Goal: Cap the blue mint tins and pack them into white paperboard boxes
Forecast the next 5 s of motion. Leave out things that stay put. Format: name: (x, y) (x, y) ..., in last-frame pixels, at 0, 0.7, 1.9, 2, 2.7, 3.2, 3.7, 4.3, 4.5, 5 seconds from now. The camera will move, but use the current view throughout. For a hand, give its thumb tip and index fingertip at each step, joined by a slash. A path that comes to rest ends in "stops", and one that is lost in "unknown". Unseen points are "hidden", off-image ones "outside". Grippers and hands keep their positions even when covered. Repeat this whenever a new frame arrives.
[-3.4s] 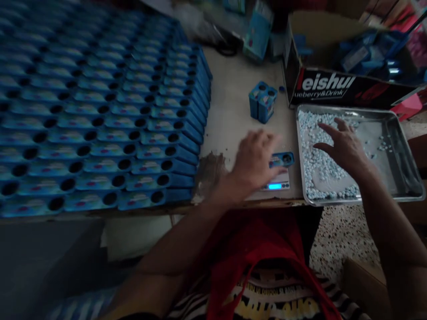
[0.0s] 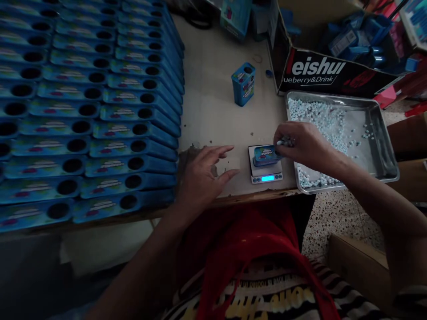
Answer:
blue mint tin: (267, 156) (267, 156) (270, 153) (282, 149) (280, 146) (269, 157) (269, 157) (269, 157) (276, 158) outside
left hand: (237, 169)/(234, 147) (235, 168)/(231, 150) (268, 160)/(261, 145) (275, 154)/(276, 143) (276, 152)/(267, 138) (247, 166)/(228, 137) (231, 166)/(219, 150) (248, 167)/(241, 144) (273, 168)/(277, 149) outside
right hand: (281, 148)/(276, 147) (318, 140)/(317, 138) (307, 152)/(303, 142) (308, 144)/(300, 142) (314, 145)/(307, 144) (309, 162)/(306, 155) (300, 169)/(296, 164) (323, 147)/(324, 148) (318, 151)/(316, 151) (274, 111)/(268, 92)

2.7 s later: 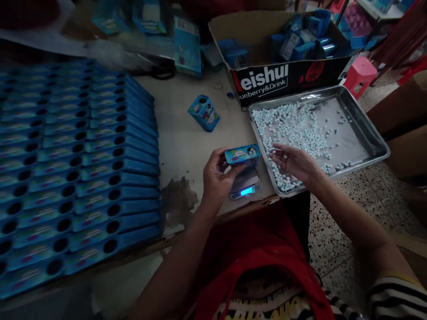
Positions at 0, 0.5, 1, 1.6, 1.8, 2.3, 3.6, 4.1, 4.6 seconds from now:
blue mint tin: (242, 157) (231, 171) (231, 171) (231, 171) (242, 170) (80, 9) hidden hidden hidden
left hand: (245, 163)/(233, 152) (215, 185)/(190, 163) (198, 190)/(180, 179) (221, 185)/(204, 166) (249, 179)/(246, 160) (88, 18)/outside unknown
right hand: (281, 145)/(276, 146) (285, 163)/(283, 157) (285, 171)/(282, 166) (298, 143)/(301, 144) (294, 149)/(294, 149) (237, 124)/(225, 110) (263, 162)/(261, 152) (295, 155)/(293, 147) unknown

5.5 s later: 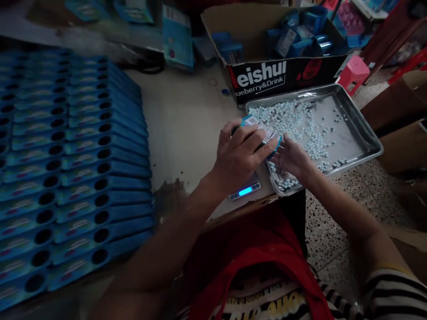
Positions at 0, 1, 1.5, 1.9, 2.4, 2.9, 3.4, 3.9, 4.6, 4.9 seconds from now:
blue mint tin: (262, 134) (233, 172) stops
left hand: (260, 146)/(270, 142) (225, 187)/(207, 165) (189, 195)/(174, 183) (195, 192)/(183, 181) (221, 188)/(205, 165) (215, 190)/(194, 166) (208, 202)/(186, 178) (203, 216)/(186, 191) (220, 188)/(209, 160) (211, 183)/(201, 158)
right hand: (280, 130)/(273, 140) (278, 148)/(276, 144) (269, 140)/(272, 137) (251, 144)/(259, 142) (237, 158)/(240, 157) (249, 154)/(249, 150) (288, 146)/(292, 147) (230, 157)/(242, 156) (285, 155)/(284, 151) (289, 161)/(286, 153)

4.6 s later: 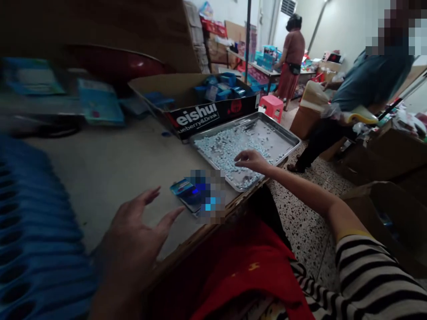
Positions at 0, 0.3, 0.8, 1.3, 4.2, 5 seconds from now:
left hand: (179, 203)/(161, 186) (168, 200)/(151, 188) (145, 205)/(144, 191) (190, 190)/(171, 169) (174, 206)/(170, 208) (160, 286)/(157, 283)
right hand: (236, 164)/(235, 162) (242, 168)/(237, 164) (261, 137)/(265, 120) (237, 165)/(233, 150) (219, 196)/(208, 194) (202, 215)/(197, 205)

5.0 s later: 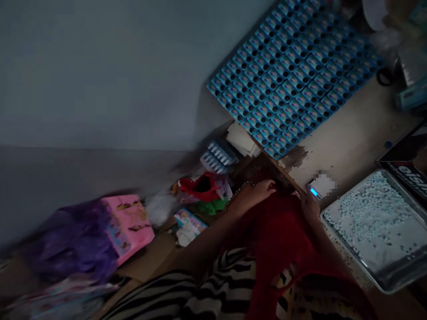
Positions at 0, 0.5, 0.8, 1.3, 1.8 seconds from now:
left hand: (275, 191)/(276, 185) (265, 192)/(265, 187) (268, 196)/(266, 188) (288, 178)/(291, 170) (274, 118)/(276, 117)
right hand: (301, 196)/(308, 187) (314, 195)/(322, 182) (403, 223)/outside (407, 228)/outside (333, 168)/(339, 166)

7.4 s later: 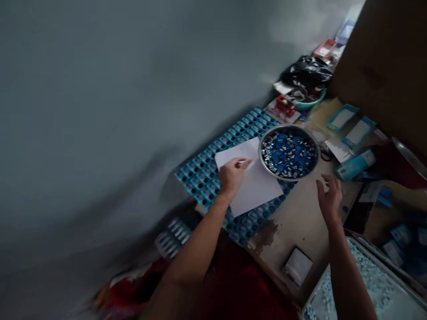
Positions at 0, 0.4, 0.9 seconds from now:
white paper sheet: (241, 172) (244, 171) (222, 185)
right hand: (318, 182)/(321, 177) (258, 197)/(264, 186) (253, 164)/(249, 165)

